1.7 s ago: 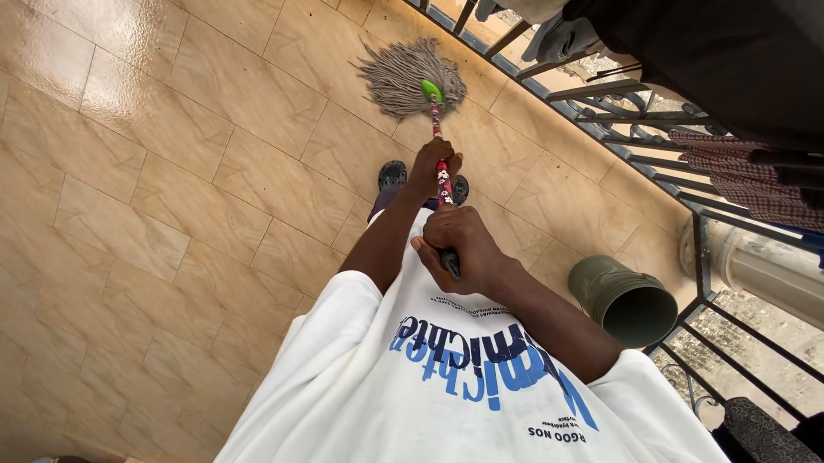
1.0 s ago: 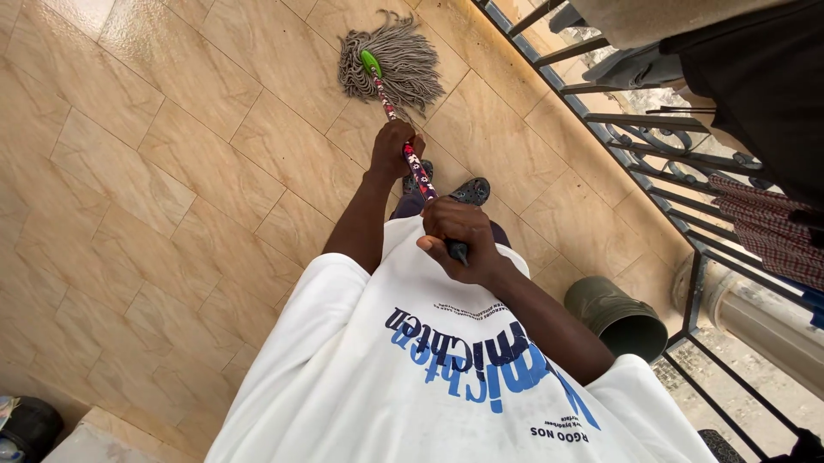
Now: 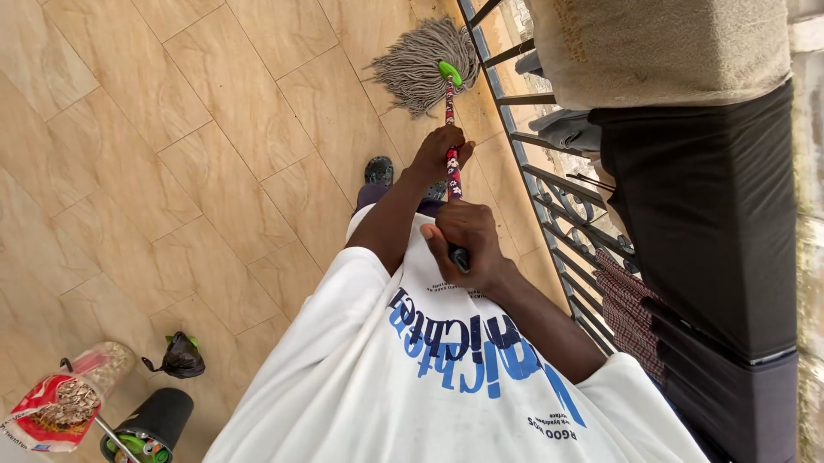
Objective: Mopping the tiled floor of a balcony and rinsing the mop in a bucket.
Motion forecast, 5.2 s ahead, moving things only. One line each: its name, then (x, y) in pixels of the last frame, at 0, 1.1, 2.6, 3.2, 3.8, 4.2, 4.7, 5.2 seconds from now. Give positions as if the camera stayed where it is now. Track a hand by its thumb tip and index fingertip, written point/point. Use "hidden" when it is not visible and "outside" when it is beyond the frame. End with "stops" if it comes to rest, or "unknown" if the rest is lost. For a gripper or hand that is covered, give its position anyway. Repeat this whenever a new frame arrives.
string mop with grey head, green socket and patterned handle: (449, 77) (235, 122) (449, 107) (363, 128) (528, 96) (535, 174) (368, 214) (344, 244)
left hand: (473, 145)/(459, 148) (333, 158)/(320, 178) (464, 163)/(453, 167) (410, 167)/(394, 183) (513, 156)/(508, 154) (510, 215)/(501, 212) (413, 228)/(398, 239) (413, 238)/(403, 251)
right hand: (424, 225)/(456, 247) (250, 259)/(289, 271) (379, 240)/(411, 264) (432, 249)/(467, 260) (495, 245)/(515, 272) (459, 288)/(480, 316) (414, 359)/(437, 369) (432, 388)/(460, 390)

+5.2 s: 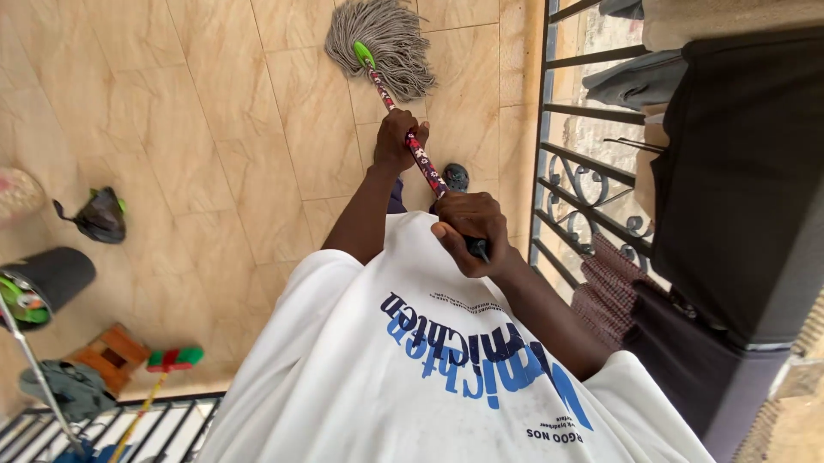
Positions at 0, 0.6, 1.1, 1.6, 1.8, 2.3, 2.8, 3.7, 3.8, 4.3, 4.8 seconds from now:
string mop with grey head, green socket and patterned handle: (368, 62) (402, 168) (360, 59) (371, 176) (371, 166) (396, 73) (464, 166) (555, 162) (561, 179) (623, 108) (634, 241)
left hand: (428, 127)/(411, 139) (464, 156)/(449, 173) (432, 109)/(414, 115) (444, 169)/(429, 187) (434, 161)/(424, 179) (450, 143)/(428, 125) (510, 175)/(484, 190) (549, 212)/(517, 212) (549, 219)/(519, 220) (556, 175)/(542, 174) (575, 268)/(560, 263)
right hand: (433, 225)/(460, 245) (523, 236)/(534, 251) (436, 223)/(464, 235) (471, 245)/(481, 257) (454, 266)/(482, 275) (433, 252)/(467, 265) (525, 272)/(555, 289) (536, 282)/(559, 312) (540, 288)/(559, 317) (538, 276)/(551, 301) (599, 346)/(603, 377)

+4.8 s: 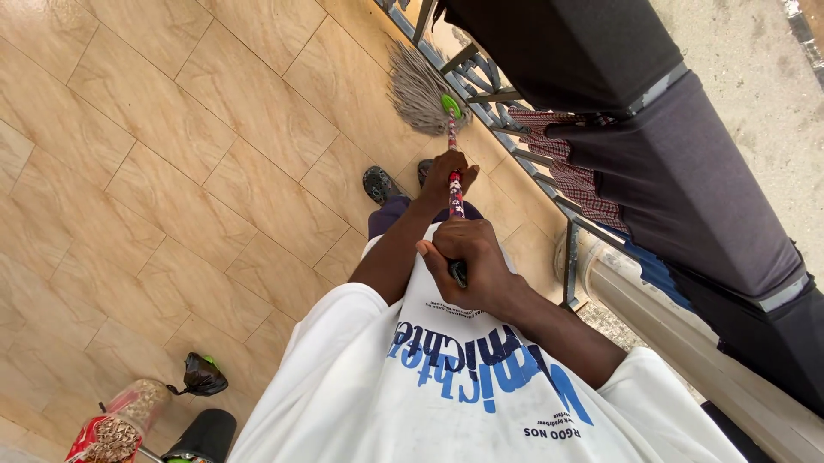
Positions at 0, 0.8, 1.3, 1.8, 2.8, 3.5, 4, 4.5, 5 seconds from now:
string mop with grey head, green socket and patterned handle: (451, 109) (428, 64) (422, 111) (251, 195) (397, 186) (328, 300) (339, 308) (388, 292) (344, 336)
left hand: (476, 165)/(458, 173) (457, 132)/(450, 143) (455, 162)/(442, 173) (340, 193)/(335, 207) (442, 173)/(430, 177) (380, 256)/(387, 267) (397, 259)/(399, 266) (431, 264)/(429, 274) (398, 281)/(401, 293)
right hand: (423, 244)/(451, 268) (436, 250)/(472, 267) (431, 266)/(473, 280) (319, 300)/(358, 291) (424, 313)/(451, 304) (416, 401)/(439, 382) (415, 415)/(444, 407) (429, 432)/(455, 424) (444, 432)/(467, 420)

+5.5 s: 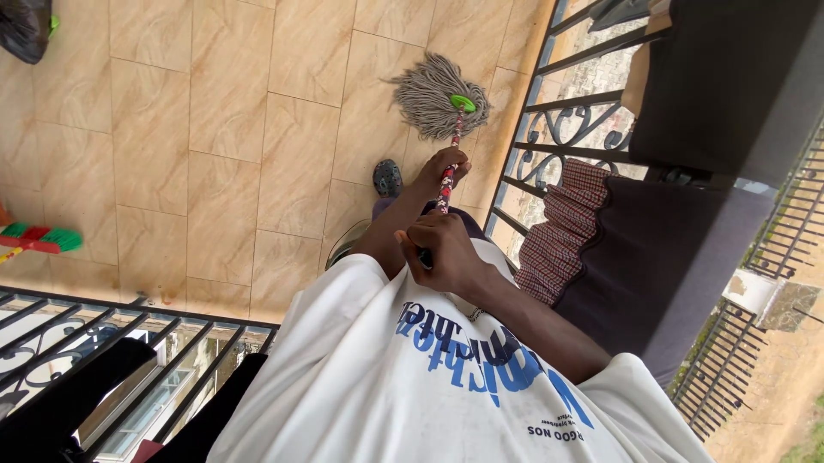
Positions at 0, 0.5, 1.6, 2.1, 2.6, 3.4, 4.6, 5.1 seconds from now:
string mop with grey head, green socket and patterned handle: (461, 107) (417, 110) (500, 134) (392, 106) (457, 106) (492, 119) (496, 133) (494, 130)
left hand: (468, 161)/(462, 161) (445, 156)/(427, 169) (517, 177)/(495, 182) (437, 145)/(418, 154) (510, 146)/(492, 151) (509, 172)/(499, 158) (569, 155)/(571, 151) (562, 156)/(570, 131)
right hand: (401, 237)/(429, 256) (419, 238)/(458, 252) (488, 215)/(511, 241) (464, 194)/(492, 217) (560, 168)/(570, 199) (581, 136)/(554, 173) (601, 147)/(607, 143) (584, 155)/(594, 155)

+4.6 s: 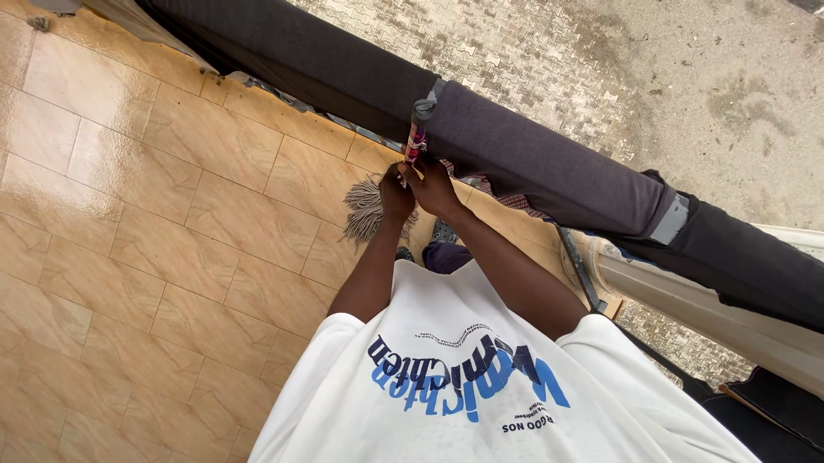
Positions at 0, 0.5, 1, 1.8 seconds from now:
left hand: (412, 170)/(410, 166) (412, 179)/(389, 170) (441, 196)/(441, 186) (509, 287)/(516, 281)
right hand: (400, 166)/(402, 150) (406, 181)/(412, 159) (443, 195)/(442, 179) (510, 289)/(515, 281)

